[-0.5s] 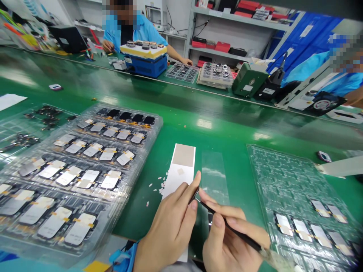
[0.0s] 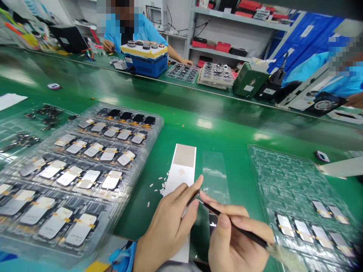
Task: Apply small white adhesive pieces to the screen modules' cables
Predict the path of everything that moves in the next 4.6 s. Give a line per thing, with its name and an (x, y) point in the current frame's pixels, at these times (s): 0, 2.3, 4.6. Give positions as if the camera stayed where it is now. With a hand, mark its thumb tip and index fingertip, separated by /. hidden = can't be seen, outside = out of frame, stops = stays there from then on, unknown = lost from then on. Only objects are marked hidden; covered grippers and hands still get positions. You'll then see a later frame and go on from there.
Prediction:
black tweezers with taped grip: (245, 231) hidden (238, 244)
screen module with flex cable: (193, 198) (304, 204) (304, 204)
screen module with flex cable: (115, 113) (115, 113) (159, 219)
left hand: (194, 201)/(204, 176) (171, 185)/(168, 178) (160, 216)/(170, 213)
right hand: (221, 212)/(235, 221) (324, 226)/(303, 206) (204, 225)/(204, 215)

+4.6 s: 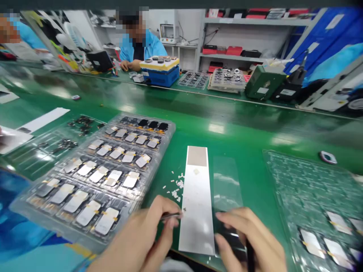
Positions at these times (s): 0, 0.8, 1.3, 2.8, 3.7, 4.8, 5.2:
black tweezers with taped grip: (250, 253) (208, 239) (218, 215) (224, 212) (224, 165) (244, 206) (244, 207)
screen module with flex cable: (172, 216) (189, 200) (182, 194) (189, 201) (194, 197) stops
small beige adhesive patch: (197, 172) (197, 172) (197, 172) (197, 172) (197, 172) (194, 203) (195, 204)
left hand: (173, 216)/(181, 214) (196, 201)/(200, 206) (188, 195)/(189, 200) (193, 201)/(194, 208) (197, 201)/(200, 203) (190, 192)/(196, 199) (193, 195)/(196, 204)
right hand: (215, 230)/(214, 220) (206, 206)/(199, 199) (208, 194)/(210, 204) (198, 203)/(202, 213) (209, 164)/(215, 168) (223, 201)/(229, 204) (222, 203)/(228, 203)

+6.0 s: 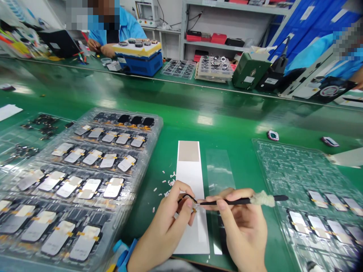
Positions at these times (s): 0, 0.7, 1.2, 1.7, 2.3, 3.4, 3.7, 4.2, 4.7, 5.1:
black tweezers with taped grip: (243, 201) (280, 206) (277, 215) (273, 213) (281, 214) (302, 261) (296, 256) (291, 249) (287, 240) (286, 240)
screen module with flex cable: (188, 201) (183, 204) (225, 221) (227, 219) (219, 220) (217, 211) (216, 209) (217, 207) stops
left hand: (191, 196)/(192, 205) (193, 200)/(185, 201) (223, 225)/(231, 226) (225, 220)/(231, 223) (223, 221)/(230, 222) (221, 214)/(227, 185) (218, 214)/(225, 186) (218, 211)/(225, 183) stops
right hand: (220, 199)/(227, 199) (251, 197)/(262, 197) (251, 210)/(256, 208) (250, 209)/(255, 207) (258, 208)/(265, 208) (257, 226)/(275, 242) (253, 225)/(270, 239) (249, 221)/(266, 233) (251, 217)/(264, 227) (251, 217)/(263, 226)

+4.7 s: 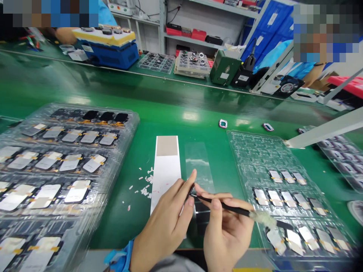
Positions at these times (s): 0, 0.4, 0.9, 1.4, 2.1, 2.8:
black tweezers with taped grip: (241, 211) (241, 210) (242, 213) (242, 213) (241, 214) (246, 225)
right hand: (217, 197)/(225, 203) (217, 197)/(224, 203) (215, 198)/(223, 204) (216, 199)/(223, 204) (213, 199)/(221, 205) (215, 206)/(224, 214)

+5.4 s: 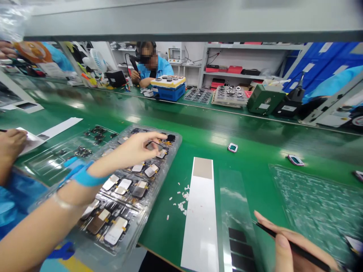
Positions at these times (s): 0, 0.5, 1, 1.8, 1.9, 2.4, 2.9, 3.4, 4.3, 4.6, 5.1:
black tweezers with taped grip: hidden (215, 263) (213, 244) (225, 236) (226, 236) (207, 238) (226, 226) (228, 226) (235, 220) (233, 224) (235, 225)
screen module with flex cable: (154, 141) (194, 217) (201, 205) (196, 207) (196, 207) (198, 208) (188, 201) (190, 204) (199, 214) stops
left hand: (158, 151)/(164, 141) (198, 220)/(201, 219) (202, 210)/(203, 212) (200, 210)/(203, 216) (199, 210)/(203, 215) (201, 213)/(205, 214) (190, 204)/(193, 205) (193, 207)/(194, 210) (203, 218)/(201, 224) (202, 215)/(202, 220) (203, 215)/(201, 218)

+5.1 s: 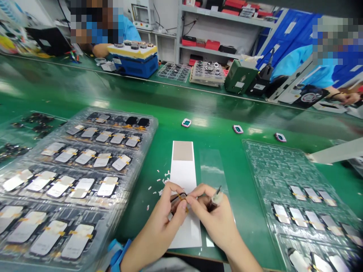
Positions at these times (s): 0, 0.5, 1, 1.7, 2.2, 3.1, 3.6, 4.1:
black tweezers with taped grip: (214, 200) (229, 171) (214, 154) (213, 152) (212, 153) (234, 204) stops
screen module with flex cable: (178, 200) (179, 196) (189, 188) (189, 188) (189, 187) (183, 195) stops
small beige adhesive patch: hidden hidden (189, 157) (189, 157) (190, 157) (186, 192) stops
left hand: (184, 198)/(183, 201) (182, 194)/(184, 196) (188, 190)/(191, 191) (188, 189)/(192, 181) (187, 190)/(190, 189) (179, 184)/(184, 188) (181, 185)/(188, 189) (182, 186)/(189, 191)
right hand: (187, 196)/(189, 204) (222, 166)/(208, 175) (201, 152)/(205, 153) (201, 151)/(203, 153) (200, 152)/(202, 153) (216, 197)/(217, 198) stops

